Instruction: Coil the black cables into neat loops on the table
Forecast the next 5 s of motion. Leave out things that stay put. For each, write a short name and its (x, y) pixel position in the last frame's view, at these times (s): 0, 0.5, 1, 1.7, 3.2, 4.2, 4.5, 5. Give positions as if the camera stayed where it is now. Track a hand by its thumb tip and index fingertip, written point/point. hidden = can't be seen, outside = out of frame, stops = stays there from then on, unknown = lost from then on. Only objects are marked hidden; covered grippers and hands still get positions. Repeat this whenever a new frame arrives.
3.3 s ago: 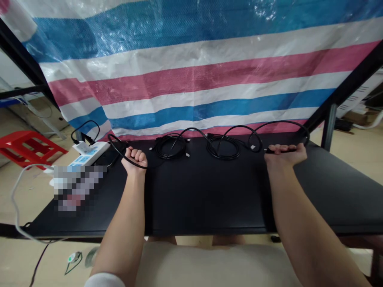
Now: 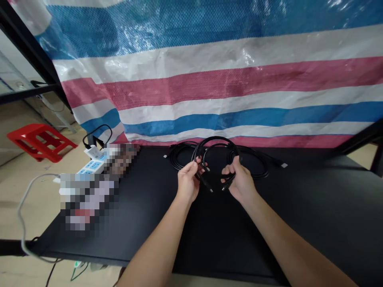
black cable: (215, 155) (197, 156) (199, 154) (194, 152) (188, 154) stops
left hand: (199, 160)/(198, 161) (183, 156)/(181, 155) (186, 158)/(183, 153) (179, 154)/(177, 149) (202, 171)/(201, 168) (201, 165)/(202, 164) (204, 167)/(201, 156) (201, 161)/(198, 160)
right hand: (237, 153)/(233, 171) (209, 145)/(210, 159) (210, 154)/(213, 160) (208, 150)/(204, 149) (243, 167)/(240, 165) (239, 167)/(236, 165) stops

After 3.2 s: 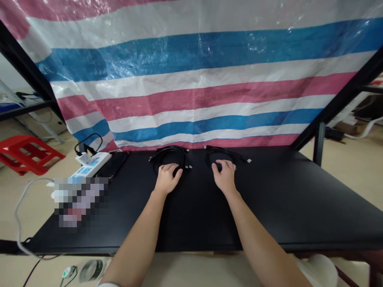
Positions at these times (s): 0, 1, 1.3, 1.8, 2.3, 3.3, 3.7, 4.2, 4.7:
left hand: (180, 169)/(181, 166) (180, 164)/(182, 164) (182, 166)/(180, 157) (180, 161)/(179, 161) (182, 154)/(181, 153) unknown
right hand: (213, 163)/(212, 162) (211, 164)/(209, 163) (211, 165)/(209, 163) (211, 166)/(209, 164) (212, 166)/(210, 163) (211, 167)/(209, 164) (227, 157)/(225, 153) (236, 159)/(235, 154) (233, 160)/(232, 154)

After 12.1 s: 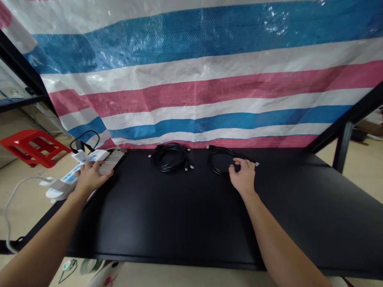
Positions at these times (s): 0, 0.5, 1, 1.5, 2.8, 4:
black cable: (223, 161) (223, 161) (223, 161) (224, 161) (226, 165) (207, 162)
right hand: (232, 165)/(231, 160) (232, 164)/(230, 160) (232, 164)/(232, 159) (238, 168)/(241, 163) (236, 170)/(239, 169) (246, 156)/(237, 151)

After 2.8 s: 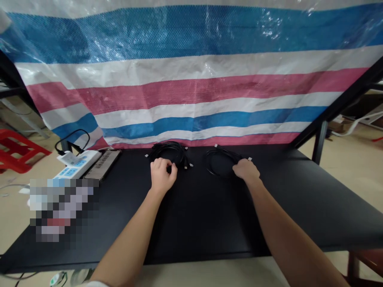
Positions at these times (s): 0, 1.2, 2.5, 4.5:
black cable: (223, 162) (207, 159) (210, 151) (208, 153)
left hand: (172, 164)/(171, 169) (152, 148)/(156, 168) (146, 147)/(149, 163) (149, 147)/(150, 164)
right hand: (233, 166)/(235, 165) (242, 153)/(233, 148) (272, 158)/(272, 157) unknown

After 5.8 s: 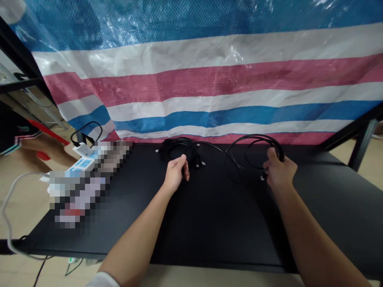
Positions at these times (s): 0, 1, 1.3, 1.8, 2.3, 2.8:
black cable: (245, 155) (230, 177) (231, 174) (225, 165) (215, 167) (184, 144)
left hand: (188, 152)/(186, 167) (205, 164)/(202, 182) (195, 160)/(195, 177) (209, 163)/(204, 171) (207, 160)/(195, 162) (173, 147)/(166, 139)
right hand: (267, 143)/(270, 159) (252, 176)/(252, 172) (241, 171)/(245, 168) (232, 159)/(238, 170) (221, 164)/(230, 173) (194, 139)/(196, 149)

